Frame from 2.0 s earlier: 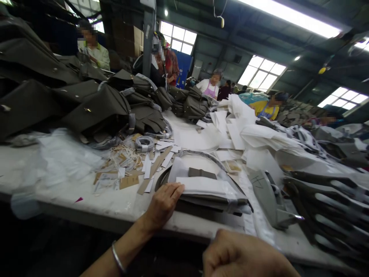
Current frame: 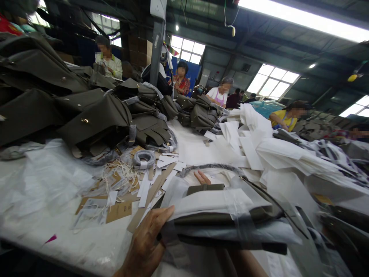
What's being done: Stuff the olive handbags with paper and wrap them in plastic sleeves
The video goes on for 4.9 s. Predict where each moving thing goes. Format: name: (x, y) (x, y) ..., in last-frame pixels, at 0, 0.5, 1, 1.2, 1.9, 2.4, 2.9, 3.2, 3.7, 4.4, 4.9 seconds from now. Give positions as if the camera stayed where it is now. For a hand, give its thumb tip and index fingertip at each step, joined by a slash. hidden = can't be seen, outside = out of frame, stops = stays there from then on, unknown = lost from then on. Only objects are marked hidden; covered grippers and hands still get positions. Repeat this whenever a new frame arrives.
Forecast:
olive handbag with white padding: (220, 215) (219, 204) (220, 209) (222, 220) (221, 242) stops
translucent plastic strip: (171, 231) (166, 223) (176, 229) (180, 238) (185, 266) outside (182, 260) (180, 265) (182, 266) (192, 248) (188, 225)
left hand: (161, 228)/(173, 210) (155, 226)/(167, 204) (163, 228)/(175, 211) (163, 234)/(182, 216) (177, 242)/(195, 234) (181, 248)/(196, 240) (181, 265)/(193, 252) (185, 258)/(193, 260) (185, 260)/(192, 264) (181, 275)/(196, 267) (189, 240)/(187, 253)

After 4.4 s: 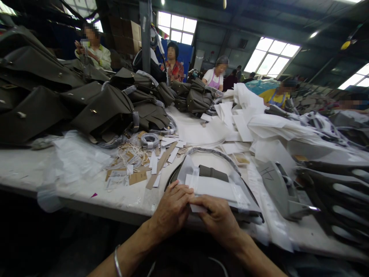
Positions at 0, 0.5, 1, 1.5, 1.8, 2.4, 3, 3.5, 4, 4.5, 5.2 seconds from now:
translucent plastic strip: (194, 192) (190, 181) (191, 180) (196, 181) (192, 180) stops
small piece of clear tape: hidden hidden hidden hidden hidden (297, 190) (312, 212) (232, 191) (192, 182) (193, 177) hidden
left hand: (187, 205)/(197, 199) (191, 187)/(191, 194) (193, 189)/(197, 191) (198, 201)/(203, 191) (196, 202)/(203, 192) (196, 200)/(204, 193) (196, 199)/(204, 194) (196, 200)/(204, 193) (195, 200)/(202, 192) (197, 201)/(202, 193) (203, 209)/(202, 206)
right hand: (197, 209)/(187, 205) (194, 181)/(193, 183) (193, 181)/(194, 184) (206, 171)/(206, 168) unknown

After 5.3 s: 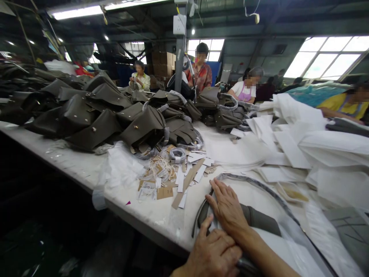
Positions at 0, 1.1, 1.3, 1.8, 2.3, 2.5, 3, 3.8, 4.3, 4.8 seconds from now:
olive handbag with white padding: (254, 240) (254, 240) (254, 240) (254, 240) (254, 240) (254, 240) (254, 240) (246, 228) (244, 226) (243, 226)
brown hang tag with string: hidden hidden hidden (157, 160) (203, 206) (210, 196) (206, 193) (209, 185) (213, 183) (216, 184)
left hand: (243, 266)/(241, 254) (155, 172)/(150, 176) (159, 171)/(155, 173) (168, 151)/(165, 154) (216, 181)/(206, 182) (221, 190)/(213, 189) (213, 177)/(207, 177) (212, 181)/(215, 182) stops
right hand: (208, 196)/(209, 183) (210, 194)/(211, 184) (209, 194)/(211, 184) (213, 192)/(215, 179) (210, 179)/(210, 177) (216, 178)/(217, 184) (219, 179)/(220, 185) (243, 175)/(249, 181) (221, 184)/(223, 189) (220, 185)/(221, 188)

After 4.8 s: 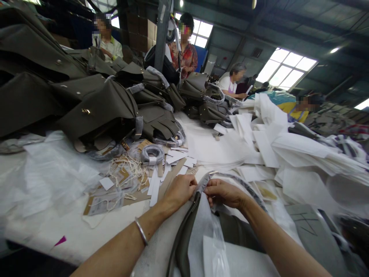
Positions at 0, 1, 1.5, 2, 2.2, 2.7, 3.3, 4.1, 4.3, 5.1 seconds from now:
brown hang tag with string: (199, 191) (213, 189) (198, 183) (196, 189) (197, 189) (194, 187) (187, 184) (184, 197) (176, 197) (176, 197)
coiled strap in plastic wrap: (152, 155) (152, 155) (152, 155) (152, 155) (152, 155) (152, 155) (152, 155) (152, 155) (152, 153) (206, 196)
left hand: (194, 187)/(196, 190) (195, 181)/(194, 183) (195, 175)/(191, 180) (198, 184)/(198, 185) (196, 182)/(198, 179) (195, 177)/(189, 181) (188, 175)/(185, 176) (192, 188)/(190, 188) (170, 161)/(171, 159) (194, 175)/(194, 168)
right hand: (204, 195)/(204, 196) (213, 192)/(214, 195) (198, 181)/(201, 188) (191, 189)/(195, 185) (194, 181)/(199, 184) (195, 175)/(195, 176) (193, 182)/(198, 186) (197, 190)/(193, 188) (195, 187)/(192, 186) (217, 189)/(207, 176)

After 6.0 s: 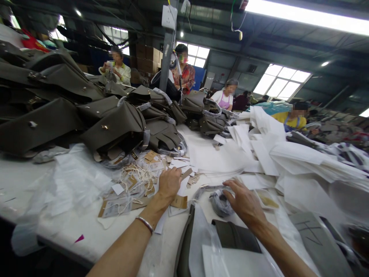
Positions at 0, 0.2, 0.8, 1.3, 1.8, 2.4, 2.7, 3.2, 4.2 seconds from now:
coiled strap in plastic wrap: (222, 202) (222, 202) (222, 202) (222, 202) (222, 202) (222, 202) (222, 202) (222, 202) (223, 210)
short brown and white cardboard strip: (186, 175) (185, 175) (185, 173) (182, 174) (185, 172) (191, 168) (199, 178) (264, 188) (238, 212)
left hand: (179, 176)/(180, 176) (179, 175)/(180, 176) (181, 181)/(180, 174) (179, 177)/(180, 174) (181, 176)/(183, 173) (191, 170)/(187, 179) (197, 184)/(192, 189) (197, 184)/(196, 183) (218, 204)/(213, 194)
right hand: (226, 190)/(223, 186) (215, 185)/(212, 180) (187, 176)/(186, 170) (184, 175)/(180, 174) (188, 172)/(187, 171) (187, 179)/(187, 169) (196, 184)/(197, 182) (257, 192)/(255, 190) (235, 215)/(235, 217)

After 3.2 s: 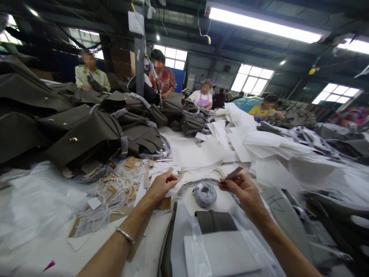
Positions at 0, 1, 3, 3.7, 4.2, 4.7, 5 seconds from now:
coiled strap in plastic wrap: (205, 194) (205, 201) (190, 195) (194, 200) (200, 200) stops
short brown and white cardboard strip: (233, 174) (216, 200) (190, 172) (191, 174) (192, 177) (199, 178) (201, 178)
left hand: (178, 182)/(178, 182) (200, 196)/(196, 188) (195, 180)/(195, 184) (193, 184)/(194, 183) (199, 188)/(195, 187) (197, 192)/(196, 189) (199, 192)/(199, 190)
right hand: (227, 178)/(227, 177) (213, 203)/(214, 205) (196, 195)/(192, 195) (197, 188)/(198, 190) (199, 183)/(199, 186) (201, 185)/(204, 189) (203, 186)/(205, 185)

